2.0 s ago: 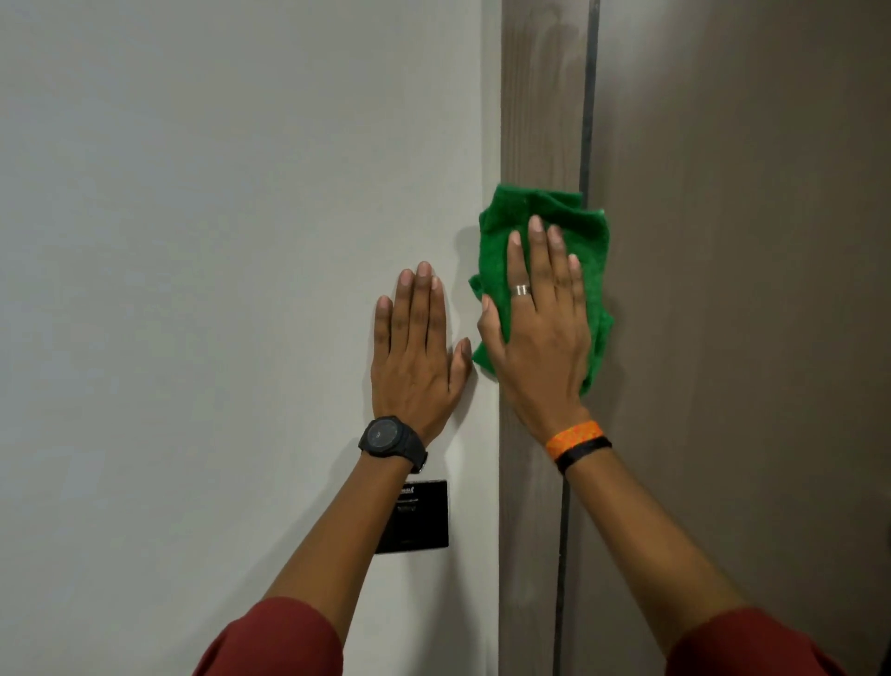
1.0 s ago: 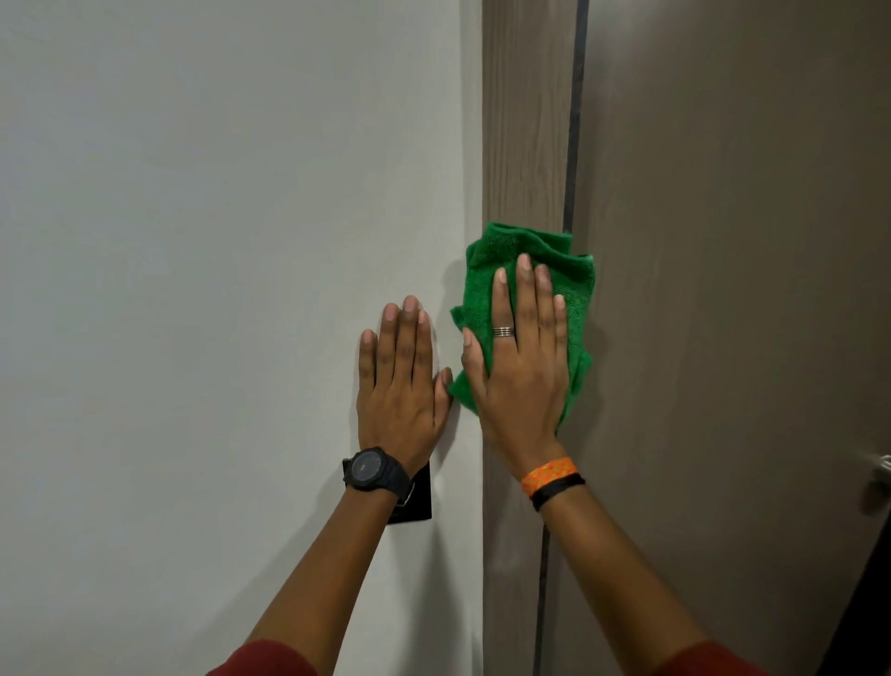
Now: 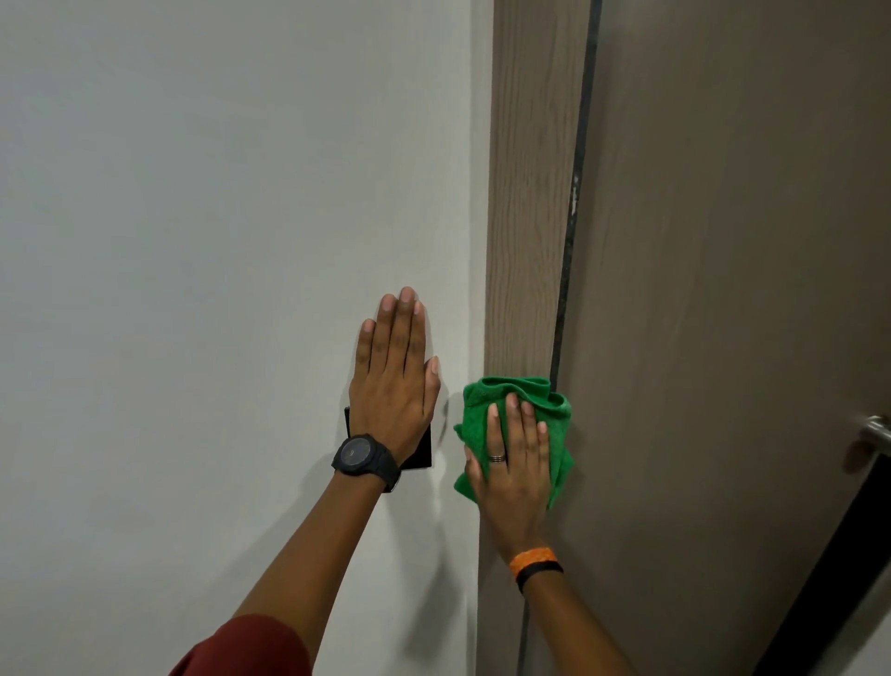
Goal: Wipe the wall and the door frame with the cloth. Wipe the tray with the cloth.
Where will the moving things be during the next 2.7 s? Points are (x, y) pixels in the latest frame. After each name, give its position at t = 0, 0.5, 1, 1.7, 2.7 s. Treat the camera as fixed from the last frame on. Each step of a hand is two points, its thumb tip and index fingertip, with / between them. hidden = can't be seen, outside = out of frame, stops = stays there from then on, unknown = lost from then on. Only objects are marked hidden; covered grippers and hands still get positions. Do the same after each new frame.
green cloth: (514, 439) (524, 331) (511, 468) (518, 385) outside
left hand: (425, 353)/(408, 298) (421, 339)/(406, 281) (410, 375)/(402, 316) (416, 383)/(407, 323) outside/(255, 674)
right hand: (477, 437)/(504, 398) (482, 327)/(515, 282) (484, 475)/(495, 438) (490, 391)/(502, 347) outside

